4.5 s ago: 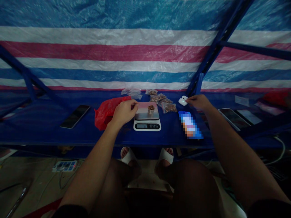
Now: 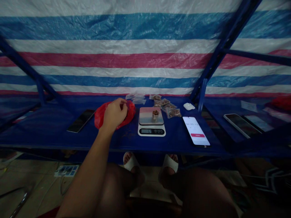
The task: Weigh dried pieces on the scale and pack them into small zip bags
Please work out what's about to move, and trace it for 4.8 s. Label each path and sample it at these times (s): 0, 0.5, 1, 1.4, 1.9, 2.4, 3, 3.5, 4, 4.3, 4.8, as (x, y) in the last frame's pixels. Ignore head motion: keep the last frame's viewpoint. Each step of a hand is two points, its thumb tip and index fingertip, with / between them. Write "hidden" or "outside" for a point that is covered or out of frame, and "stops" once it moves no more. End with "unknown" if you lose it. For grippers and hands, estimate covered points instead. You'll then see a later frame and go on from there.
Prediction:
small clear zip bag: (135, 99) (135, 99) (142, 97) (140, 95) (139, 96) (145, 98) (149, 110) (150, 109) (152, 112) (153, 111) (152, 114)
left hand: (124, 105)/(127, 103) (134, 101)/(139, 98) (135, 101)/(139, 99) (134, 91)/(135, 89) (136, 101)/(135, 91) (142, 101)/(139, 93) (146, 115)/(150, 101) (147, 114)/(151, 103) (149, 117)/(155, 107) (150, 116)/(156, 106) (149, 120)/(154, 107)

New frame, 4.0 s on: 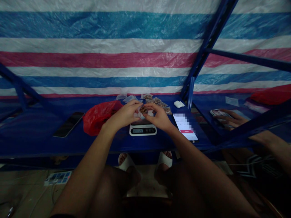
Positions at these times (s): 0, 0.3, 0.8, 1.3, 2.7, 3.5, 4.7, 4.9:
small clear measuring cup: (146, 111) (147, 111) (148, 112) (147, 113) (146, 113) (141, 103) (146, 113) (145, 115)
small clear zip bag: (139, 113) (138, 112) (139, 114) (138, 113) (137, 113) (134, 108) (132, 101) (133, 101)
left hand: (140, 118)/(145, 107) (140, 116)/(145, 106) (140, 120)/(144, 107) (143, 117)/(144, 109) (142, 117)/(142, 109) (140, 110)/(139, 98) (126, 101)/(131, 91) (127, 101)/(133, 91)
right hand: (143, 115)/(142, 107) (144, 115)/(144, 108) (144, 117)/(145, 110) (144, 116)/(142, 109) (143, 114)/(140, 111) (139, 106)/(136, 100) (146, 114)/(141, 106) (146, 114)/(142, 104)

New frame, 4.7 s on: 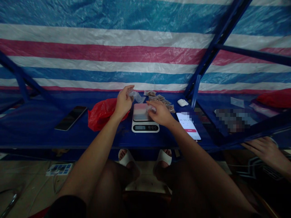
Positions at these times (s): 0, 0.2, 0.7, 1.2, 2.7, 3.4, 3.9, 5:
left hand: (130, 96)/(135, 87) (131, 96)/(137, 87) (135, 99)/(134, 94) (128, 94)/(128, 95) (124, 113)/(127, 113) (131, 101)/(133, 100) (148, 105)/(151, 106) (150, 104)/(154, 105)
right hand: (150, 111)/(145, 102) (149, 110)/(145, 100) (158, 111)/(154, 107) (156, 120)/(159, 122) (153, 117)/(156, 121) (154, 116)/(156, 120) stops

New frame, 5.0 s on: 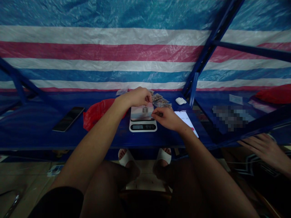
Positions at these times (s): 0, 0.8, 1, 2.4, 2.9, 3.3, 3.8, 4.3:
right hand: (152, 116)/(152, 118) (152, 116)/(152, 119) (151, 116)/(152, 119) (152, 116)/(153, 119) (153, 116)/(153, 119) (154, 113)/(154, 116) (155, 106)/(152, 106) (155, 107)/(155, 110)

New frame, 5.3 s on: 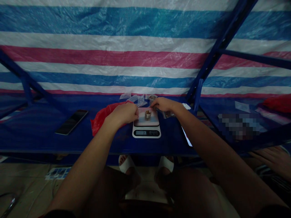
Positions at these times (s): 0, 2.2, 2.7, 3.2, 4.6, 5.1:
black smartphone: (72, 122) hidden (81, 117) (82, 112) (85, 114) (88, 112)
right hand: (155, 108)/(150, 110) (155, 109)/(151, 109) (155, 111)/(152, 112) (155, 111)/(152, 112) (154, 113)/(152, 114) (154, 114)/(152, 115)

